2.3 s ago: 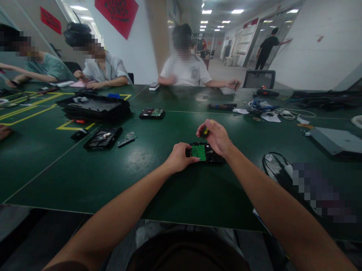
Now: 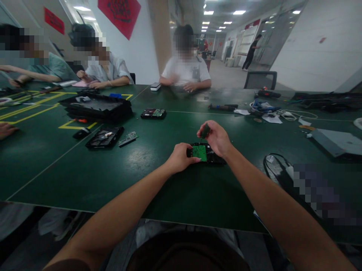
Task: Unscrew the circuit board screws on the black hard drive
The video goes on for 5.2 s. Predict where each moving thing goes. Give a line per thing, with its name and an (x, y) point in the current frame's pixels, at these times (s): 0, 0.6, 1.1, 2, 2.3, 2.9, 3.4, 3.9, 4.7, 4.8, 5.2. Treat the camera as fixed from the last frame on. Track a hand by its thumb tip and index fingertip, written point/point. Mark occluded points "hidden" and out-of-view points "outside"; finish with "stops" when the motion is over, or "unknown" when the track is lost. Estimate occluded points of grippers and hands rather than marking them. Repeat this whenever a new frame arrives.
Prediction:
black and yellow screwdriver: (205, 132) (207, 132) (212, 127) (232, 140) (232, 139) (200, 139) (198, 140) hidden hidden hidden hidden
right hand: (210, 120)/(205, 126) (211, 119)/(206, 126) (218, 114)/(209, 122) (234, 141)/(233, 140) (234, 139)/(233, 139) (200, 143)/(196, 145) (195, 145)/(193, 145) (195, 147)/(194, 147) (197, 145)/(196, 145) stops

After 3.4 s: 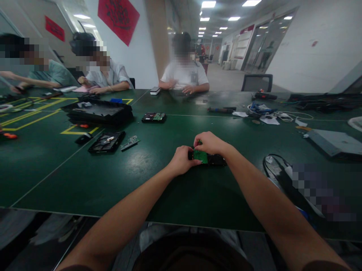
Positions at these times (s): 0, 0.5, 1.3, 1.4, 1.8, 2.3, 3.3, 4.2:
black and yellow screwdriver: (199, 143) hidden hidden hidden hidden hidden (202, 128) (198, 132)
right hand: (197, 148)/(195, 148) (196, 150)/(195, 150) (198, 148)/(197, 148) (197, 149)/(196, 149) (197, 147)/(197, 148) (197, 149)/(196, 150) (196, 128)/(198, 125) (195, 129)/(192, 128)

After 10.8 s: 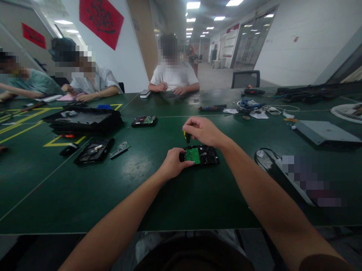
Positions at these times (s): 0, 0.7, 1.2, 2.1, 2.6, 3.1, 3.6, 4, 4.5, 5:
right hand: (183, 127)/(184, 131) (184, 127)/(186, 129) (183, 126)/(185, 129) (183, 126)/(186, 130) (183, 129)/(186, 129) (182, 126)/(179, 126) (183, 125)/(181, 129) (183, 127)/(187, 127) stops

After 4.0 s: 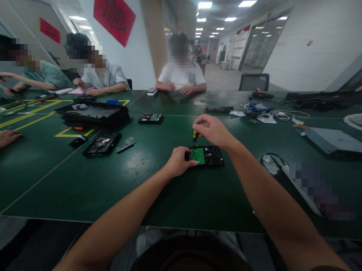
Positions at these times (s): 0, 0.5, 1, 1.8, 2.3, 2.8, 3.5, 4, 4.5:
black and yellow screwdriver: (195, 135) (193, 132) (195, 134) (197, 131) (196, 128) (199, 126) (195, 126) (197, 129) (197, 129)
right hand: (192, 126)/(195, 126) (193, 125)/(193, 123) (194, 125)/(195, 124) (197, 125)/(195, 126) (199, 122)/(196, 123) (202, 121)/(199, 121) (198, 124)/(195, 120) (200, 124)/(197, 122) (196, 126)/(197, 123)

